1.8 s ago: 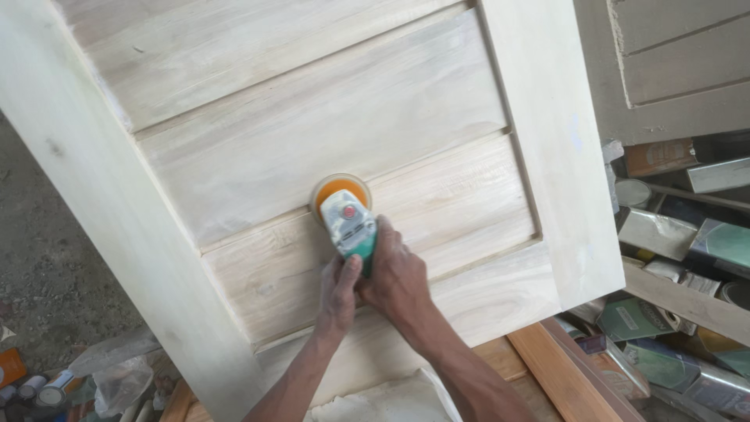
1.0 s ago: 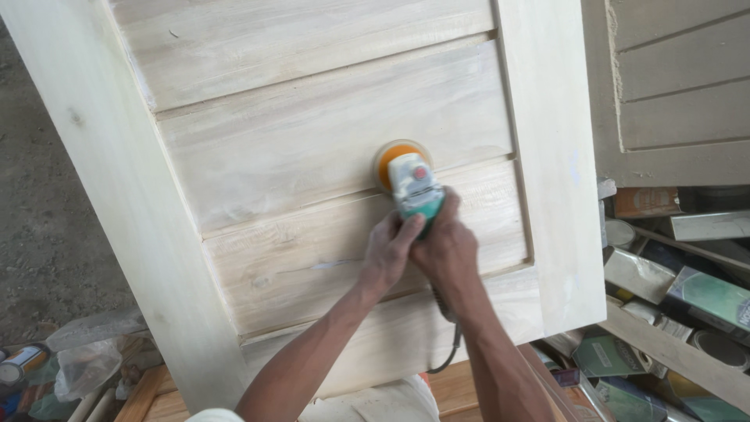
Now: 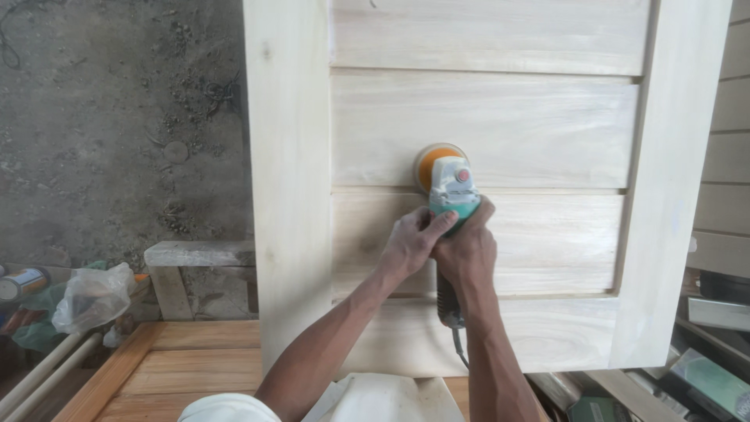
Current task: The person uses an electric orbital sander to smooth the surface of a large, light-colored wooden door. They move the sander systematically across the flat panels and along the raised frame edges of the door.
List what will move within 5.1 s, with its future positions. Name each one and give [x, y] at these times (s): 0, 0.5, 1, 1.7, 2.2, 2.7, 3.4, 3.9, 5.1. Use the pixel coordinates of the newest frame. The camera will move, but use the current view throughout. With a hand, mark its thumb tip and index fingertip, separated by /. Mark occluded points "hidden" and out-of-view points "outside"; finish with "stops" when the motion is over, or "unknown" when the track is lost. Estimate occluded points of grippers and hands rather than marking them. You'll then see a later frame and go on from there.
green electric sander with orange disc: [452, 199] [373, 191] [388, 193] [475, 269] [443, 279] [437, 193] [396, 186] [463, 170] [382, 179]
black power cord: [459, 349] [459, 349] [459, 349] [359, 363] [271, 284] [268, 278] stops
left hand: [452, 216]/[443, 225] [369, 207]/[376, 216] [370, 214]/[382, 223] [247, 408]/[248, 399] [158, 217]/[161, 210] [368, 240]/[367, 221] [404, 204]/[405, 203] [473, 186]/[466, 194] [373, 175]/[386, 181]
right hand: [426, 220]/[476, 203] [351, 212]/[401, 189] [364, 216]/[413, 192] [454, 266]/[497, 239] [409, 287]/[467, 264] [411, 220]/[467, 183] [378, 216]/[426, 173] [442, 193]/[490, 167] [364, 213]/[416, 176]

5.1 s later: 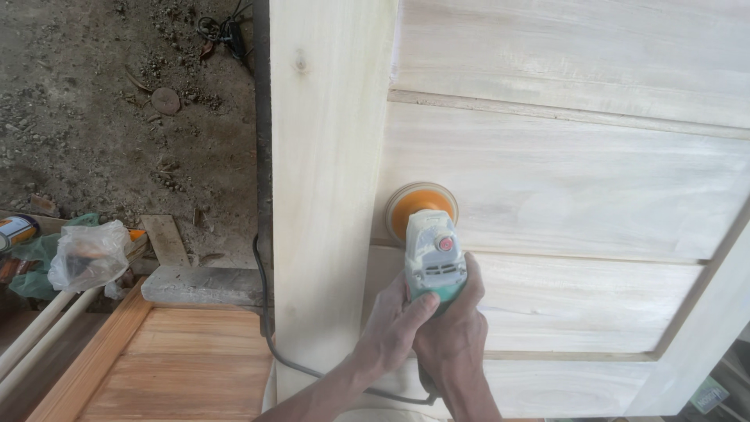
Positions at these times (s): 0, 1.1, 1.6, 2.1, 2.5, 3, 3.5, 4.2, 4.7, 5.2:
green electric sander with orange disc: [435, 267] [419, 239] [425, 192] [435, 144] [509, 211] [446, 212] [453, 224] [422, 260] [447, 279] [470, 250]
left hand: [436, 296]/[438, 266] [411, 266]/[421, 254] [417, 217]/[430, 214] [431, 164]/[440, 177] [514, 237]/[496, 230] [453, 248]/[455, 212] [453, 257]/[452, 238] [417, 294]/[426, 267] [449, 317]/[450, 286] [477, 285]/[471, 249]
right hand: [407, 297]/[474, 260] [389, 262]/[460, 229] [392, 217]/[463, 181] [404, 167]/[475, 135] [469, 226]/[547, 210] [431, 245]/[490, 204] [425, 255]/[491, 218] [393, 286]/[456, 253] [426, 302]/[486, 277] [445, 277]/[506, 246]

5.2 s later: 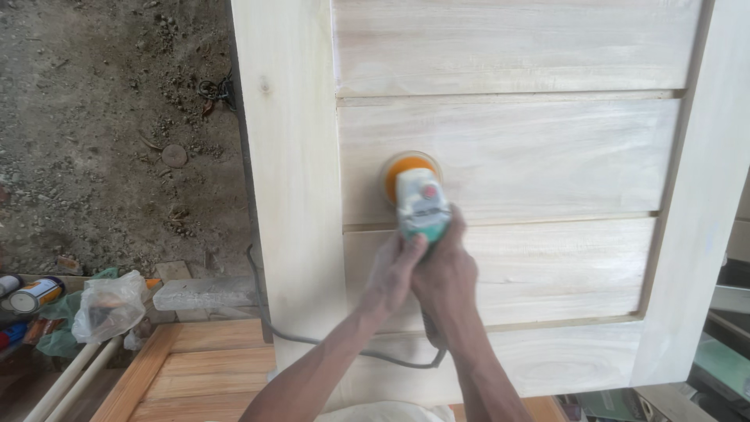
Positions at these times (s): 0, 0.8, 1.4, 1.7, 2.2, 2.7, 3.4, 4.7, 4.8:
green electric sander with orange disc: [422, 213] [408, 188] [576, 173] [484, 174] [467, 165] [644, 164] [471, 183] [450, 186] [470, 164]
left hand: [423, 234]/[427, 217] [408, 211]/[416, 194] [587, 191]/[558, 194] [490, 197]/[480, 192] [473, 190]/[475, 176] [665, 183]/[621, 191] [482, 208]/[481, 186] [466, 211]/[462, 184] [479, 188]/[475, 167]
right hand: [404, 240]/[456, 208] [402, 221]/[446, 174] [545, 193]/[611, 175] [463, 206]/[521, 175] [456, 205]/[507, 157] [620, 186]/[679, 164] [464, 227]/[509, 168] [459, 221]/[487, 163] [463, 204]/[501, 147]

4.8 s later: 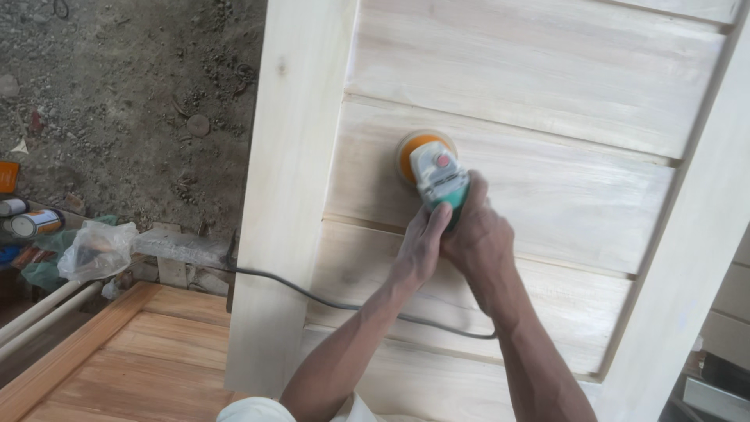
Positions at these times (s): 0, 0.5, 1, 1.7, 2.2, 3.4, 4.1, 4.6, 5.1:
green electric sander with orange disc: [442, 183] [392, 186] [534, 236] [371, 198] [426, 155] [668, 186] [647, 258] [524, 250] [628, 270]
left hand: [442, 204]/[449, 190] [394, 208]/[414, 195] [541, 259]/[525, 248] [370, 220]/[387, 204] [424, 175]/[438, 172] [676, 204]/[638, 201] [663, 281]/[622, 263] [533, 278]/[524, 263] [646, 290]/[609, 271]
right hand: [428, 219]/[473, 174] [400, 228]/[430, 175] [502, 258]/[561, 242] [365, 232]/[402, 185] [415, 194]/[463, 150] [642, 207]/[694, 201] [625, 275]/[676, 272] [520, 297]/[561, 254] [602, 296]/[651, 280]

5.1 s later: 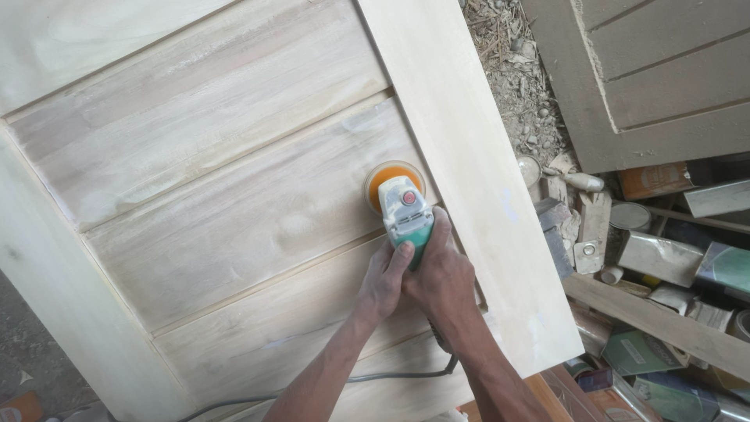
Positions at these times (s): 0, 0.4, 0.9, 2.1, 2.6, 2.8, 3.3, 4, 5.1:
green electric sander with orange disc: [408, 218] [371, 238] [397, 236] [365, 241] [198, 302] [207, 292] [367, 218] [267, 247] [366, 204]
left hand: [404, 242]/[412, 221] [373, 264]/[392, 247] [396, 259]/[406, 243] [360, 266]/[376, 241] [194, 335]/[236, 294] [208, 328]/[244, 287] [361, 245]/[381, 219] [253, 282]/[292, 244] [366, 231]/[385, 206]
right hand: [397, 258]/[441, 211] [373, 279]/[405, 224] [390, 275]/[431, 226] [359, 282]/[397, 229] [216, 336]/[216, 274] [233, 329]/[232, 269] [357, 254]/[395, 204] [275, 288]/[301, 233] [365, 243]/[398, 192]

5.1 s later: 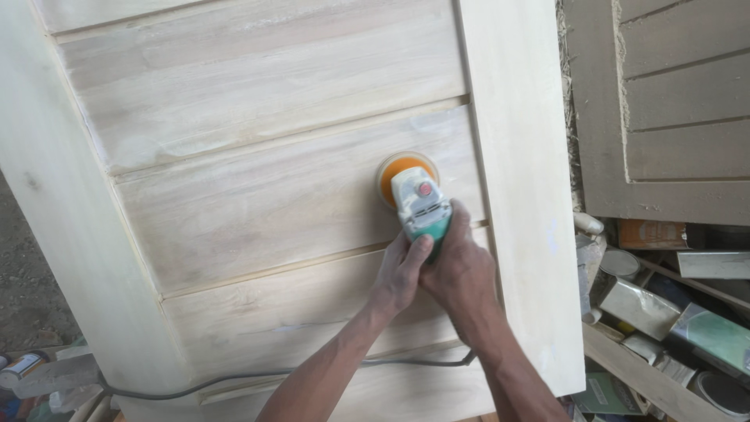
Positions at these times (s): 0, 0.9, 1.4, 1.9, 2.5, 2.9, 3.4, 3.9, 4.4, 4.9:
green electric sander with orange disc: [423, 209] [443, 162] [414, 165] [458, 146] [418, 215] [225, 248] [363, 222] [458, 225] [242, 250] [233, 246]
left hand: [428, 238]/[436, 214] [444, 188]/[450, 182] [418, 189]/[429, 175] [458, 170]/[461, 168] [417, 242]/[427, 221] [220, 281]/[260, 249] [361, 253]/[379, 224] [458, 253]/[462, 226] [234, 283]/[273, 245] [226, 280]/[260, 240]
right hand: [414, 248]/[457, 204] [426, 199]/[477, 158] [409, 207]/[452, 160] [434, 184]/[488, 151] [400, 247]/[450, 212] [245, 286]/[258, 227] [361, 265]/[400, 215] [427, 256]/[488, 223] [253, 292]/[273, 231] [243, 289]/[264, 228]

